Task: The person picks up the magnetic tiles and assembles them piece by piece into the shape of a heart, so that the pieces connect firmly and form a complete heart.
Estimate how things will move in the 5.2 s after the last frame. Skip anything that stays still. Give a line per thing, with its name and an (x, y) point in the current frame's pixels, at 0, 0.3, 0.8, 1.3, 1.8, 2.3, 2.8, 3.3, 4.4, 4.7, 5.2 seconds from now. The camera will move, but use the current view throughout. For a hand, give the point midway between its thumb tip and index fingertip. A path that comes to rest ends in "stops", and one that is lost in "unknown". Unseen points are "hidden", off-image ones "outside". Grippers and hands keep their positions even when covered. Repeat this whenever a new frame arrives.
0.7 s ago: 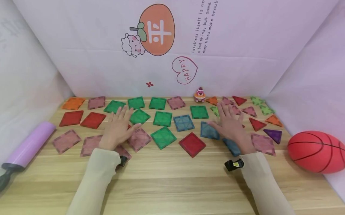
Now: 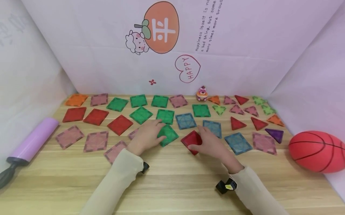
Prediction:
green square magnetic tile: (167, 136) (168, 135) (170, 143) (172, 146) (173, 148) (179, 157) (172, 153) stops
red square magnetic tile: (192, 142) (192, 142) (193, 146) (191, 145) (193, 148) (200, 159) (194, 153) stops
blue square magnetic tile: (212, 129) (212, 129) (212, 129) (212, 129) (209, 129) (198, 139) (191, 135) stops
blue square magnetic tile: (185, 121) (185, 121) (185, 121) (185, 121) (185, 121) (185, 121) (185, 121) (182, 127) (172, 135) stops
blue square magnetic tile: (238, 143) (238, 143) (238, 143) (238, 143) (238, 143) (238, 143) (238, 143) (238, 143) (238, 143) (235, 143) (223, 140)
left hand: (169, 130) (175, 139) (175, 148) (176, 151) (177, 154) (183, 163) (187, 139) (185, 139) (176, 150) unknown
right hand: (197, 135) (193, 142) (196, 149) (191, 142) (210, 133) (199, 146) (199, 150) (205, 149) (212, 138) (236, 144) (224, 141)

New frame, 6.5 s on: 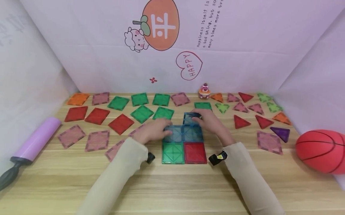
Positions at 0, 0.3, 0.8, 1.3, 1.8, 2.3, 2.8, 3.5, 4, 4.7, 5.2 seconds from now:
green square magnetic tile: (163, 114) (166, 115) (166, 115) (174, 119) stops
pink square magnetic tile: (139, 132) (139, 132) (139, 132) (139, 132) (139, 132) (144, 134) (154, 128) (161, 128) stops
pink square magnetic tile: (115, 152) (115, 152) (115, 152) (115, 152) (115, 152) (115, 152) (115, 152) (115, 152) (115, 152) (130, 155) (160, 148)
left hand: (176, 129) (172, 116) (174, 113) (182, 116) (161, 117) (150, 133) (157, 130) (162, 123) (131, 137) (138, 151) (164, 146)

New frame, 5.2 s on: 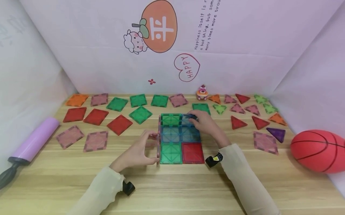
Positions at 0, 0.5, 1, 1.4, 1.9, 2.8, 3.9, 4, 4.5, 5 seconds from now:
green square magnetic tile: (171, 153) (169, 151) (163, 140) (165, 131) stops
red square magnetic tile: (193, 153) (191, 154) (177, 156) (168, 149) stops
blue square magnetic tile: (191, 135) (191, 136) (192, 143) (188, 147) stops
blue square magnetic tile: (171, 135) (172, 133) (178, 129) (183, 129) stops
blue square magnetic tile: (190, 121) (193, 121) (201, 130) (201, 140) stops
green square magnetic tile: (171, 120) (174, 118) (186, 118) (194, 122) stops
pink square magnetic tile: (160, 127) (161, 123) (171, 117) (183, 115) stops
pink square magnetic tile: (158, 147) (157, 142) (156, 126) (164, 117) stops
green square magnetic tile: (140, 115) (140, 115) (140, 115) (140, 115) (142, 113) (146, 115) (155, 122) stops
red square magnetic tile: (120, 125) (120, 125) (120, 125) (120, 125) (120, 125) (120, 125) (120, 125) (120, 125) (122, 123) (129, 125)
left hand: (162, 146) (163, 142) (156, 128) (162, 117) (153, 111) (152, 111) (136, 117) (132, 117) (128, 120) (136, 122)
right hand: (191, 118) (195, 119) (203, 131) (201, 143) (199, 145) stops

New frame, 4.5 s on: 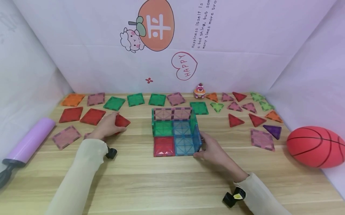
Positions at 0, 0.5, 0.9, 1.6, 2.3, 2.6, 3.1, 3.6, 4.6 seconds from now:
green square magnetic tile: (163, 128) (163, 128) (163, 128) (163, 128) (163, 128) (163, 128) (171, 125) (176, 130) (176, 130)
red square magnetic tile: (164, 146) (164, 146) (164, 146) (164, 146) (164, 146) (162, 145) (157, 137) (157, 131) (157, 131)
blue square magnetic tile: (184, 146) (184, 146) (184, 146) (184, 146) (184, 146) (182, 146) (170, 149) (158, 145) (157, 145)
blue square magnetic tile: (182, 128) (182, 128) (182, 128) (182, 128) (182, 128) (182, 129) (183, 135) (179, 143) (178, 144)
blue square magnetic tile: (198, 138) (198, 138) (198, 138) (198, 138) (198, 138) (195, 140) (181, 152) (158, 155) (157, 155)
green square magnetic tile: (193, 121) (193, 121) (193, 121) (193, 121) (193, 121) (193, 122) (195, 138) (183, 153) (181, 154)
pink square magnetic tile: (182, 114) (182, 114) (182, 114) (182, 114) (182, 114) (182, 114) (192, 123) (192, 138) (191, 138)
pink square magnetic tile: (163, 114) (163, 114) (163, 114) (163, 114) (163, 114) (164, 113) (179, 112) (188, 121) (188, 122)
green square magnetic tile: (153, 122) (153, 122) (153, 122) (153, 122) (153, 122) (154, 117) (165, 112) (176, 116) (176, 116)
red square magnetic tile: (120, 122) (129, 123) (144, 133) (153, 140) (153, 139) (151, 136) (150, 122) (156, 117) (157, 117)
pink square magnetic tile: (88, 136) (88, 136) (88, 136) (88, 136) (88, 136) (88, 136) (88, 136) (88, 136) (96, 141)
left hand: (126, 120) (134, 121) (149, 129) (159, 136) (159, 138) (156, 136) (151, 125) (157, 116) (108, 139)
right hand: (197, 143) (197, 143) (197, 143) (197, 143) (200, 106) (193, 107) (201, 121) (196, 139) (195, 141)

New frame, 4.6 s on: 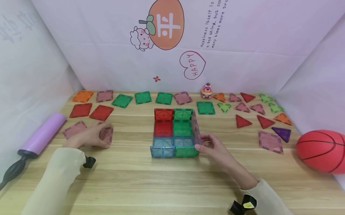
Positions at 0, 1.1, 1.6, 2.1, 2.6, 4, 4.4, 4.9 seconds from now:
pink square magnetic tile: (105, 136) (148, 123) (154, 122) stops
pink square magnetic tile: (75, 130) (75, 130) (75, 130) (75, 130) (78, 129) (149, 136) (152, 139) (151, 138)
left hand: (116, 135) (154, 119) (154, 118) (110, 117) (89, 128) (154, 132) stops

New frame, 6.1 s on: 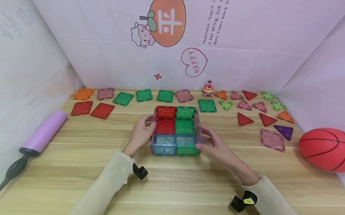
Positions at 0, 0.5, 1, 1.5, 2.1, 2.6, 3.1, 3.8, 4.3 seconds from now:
green square magnetic tile: (208, 106) (208, 106) (207, 105) (205, 107) (199, 102) (187, 114) stops
green square magnetic tile: (144, 95) (144, 95) (144, 95) (144, 95) (144, 95) (144, 95) (144, 95) (145, 95) (144, 103)
left hand: (159, 118) (158, 118) (158, 118) (158, 117) (158, 117) (157, 117) (156, 116) (147, 96) (147, 105)
right hand: (202, 135) (202, 131) (210, 106) (207, 107) (201, 103) (189, 114) stops

